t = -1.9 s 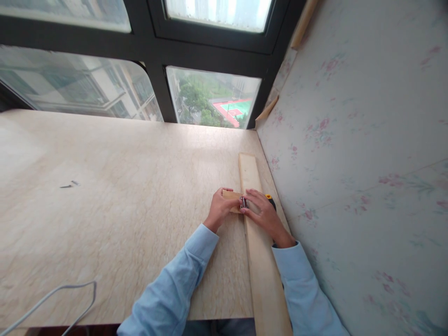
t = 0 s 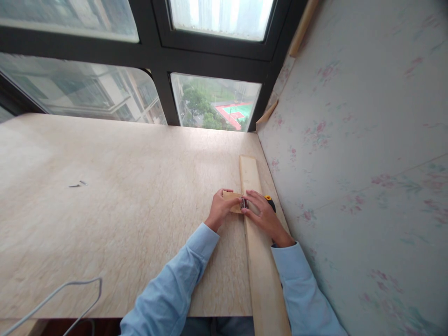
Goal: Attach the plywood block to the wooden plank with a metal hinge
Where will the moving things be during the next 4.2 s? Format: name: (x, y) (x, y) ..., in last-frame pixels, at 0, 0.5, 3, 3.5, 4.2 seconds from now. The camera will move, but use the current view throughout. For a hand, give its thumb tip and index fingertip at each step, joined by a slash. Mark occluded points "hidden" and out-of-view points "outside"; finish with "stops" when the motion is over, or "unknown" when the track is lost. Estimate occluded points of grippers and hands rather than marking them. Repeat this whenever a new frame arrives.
right hand: (244, 209)/(241, 196) (244, 209)/(242, 195) (94, 208)/(92, 213) (147, 206)/(142, 209) (180, 250)/(182, 245)

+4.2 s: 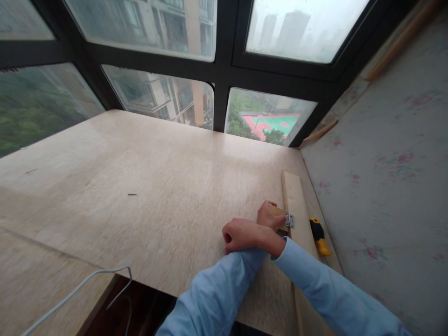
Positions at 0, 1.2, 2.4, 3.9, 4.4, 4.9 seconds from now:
yellow and black screwdriver: (321, 240) (321, 240) (321, 240) (321, 240) (322, 241) (367, 221)
right hand: (226, 249)/(227, 244) (289, 204)/(284, 203) (297, 213)/(287, 212) (320, 215)/(319, 208) (319, 235)/(316, 234) (370, 216)/(359, 204)

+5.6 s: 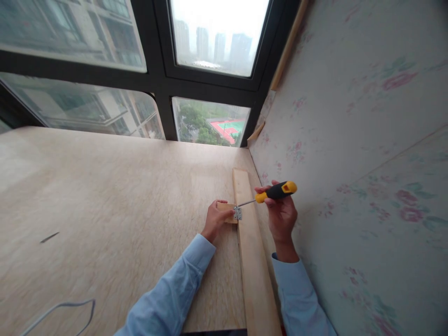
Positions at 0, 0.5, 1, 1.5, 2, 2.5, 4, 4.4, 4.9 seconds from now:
yellow and black screwdriver: (268, 194) (263, 194) (261, 193) (257, 186) (258, 189) (252, 187) (255, 185) (256, 186) (252, 186)
right hand: (266, 197)/(272, 185) (261, 196)/(265, 186) (261, 195)/(265, 184) (253, 189)/(258, 182) (255, 191)/(259, 183) (247, 194)/(256, 184) (249, 186)/(259, 176) (252, 187)/(260, 167) (244, 187)/(256, 171)

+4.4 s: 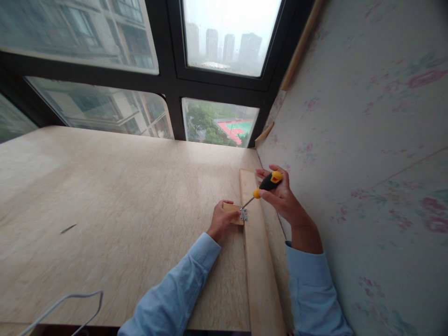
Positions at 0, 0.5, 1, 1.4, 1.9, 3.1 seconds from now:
right hand: (260, 189)/(269, 169) (251, 188)/(264, 172) (248, 190)/(263, 181) (258, 193)/(261, 176) (250, 193)/(258, 178) (248, 187)/(255, 184)

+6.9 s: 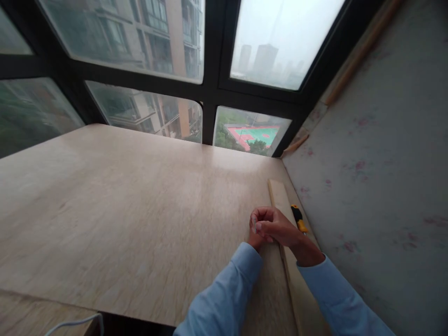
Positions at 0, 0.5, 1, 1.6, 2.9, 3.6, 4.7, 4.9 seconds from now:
small dark screw: (227, 225) (292, 222) (293, 221) (293, 220) (278, 227) stops
right hand: (254, 228)/(254, 225) (294, 221)/(293, 223) (295, 221)/(294, 222) (295, 221)/(292, 220) (281, 228)/(276, 224) (281, 228)/(280, 226) (290, 224)/(288, 223) (302, 222)/(301, 217)

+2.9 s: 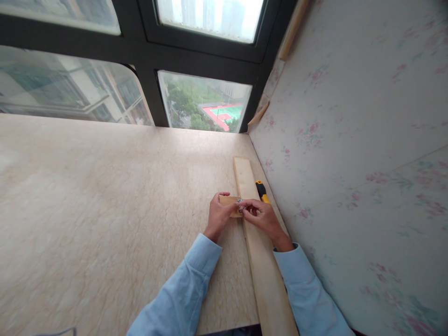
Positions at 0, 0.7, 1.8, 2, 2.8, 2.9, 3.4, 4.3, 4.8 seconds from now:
yellow and black screwdriver: (263, 195) (263, 195) (263, 195) (263, 195) (276, 185) (271, 191) (276, 198) (277, 193) (275, 192)
right hand: (243, 210)/(238, 206) (242, 210)/(241, 208) (250, 205)/(250, 203) (264, 198)/(264, 193) (280, 191)/(274, 185) (278, 194)/(270, 186) (276, 206)/(272, 192) (273, 198)/(271, 189) (268, 197)/(274, 181)

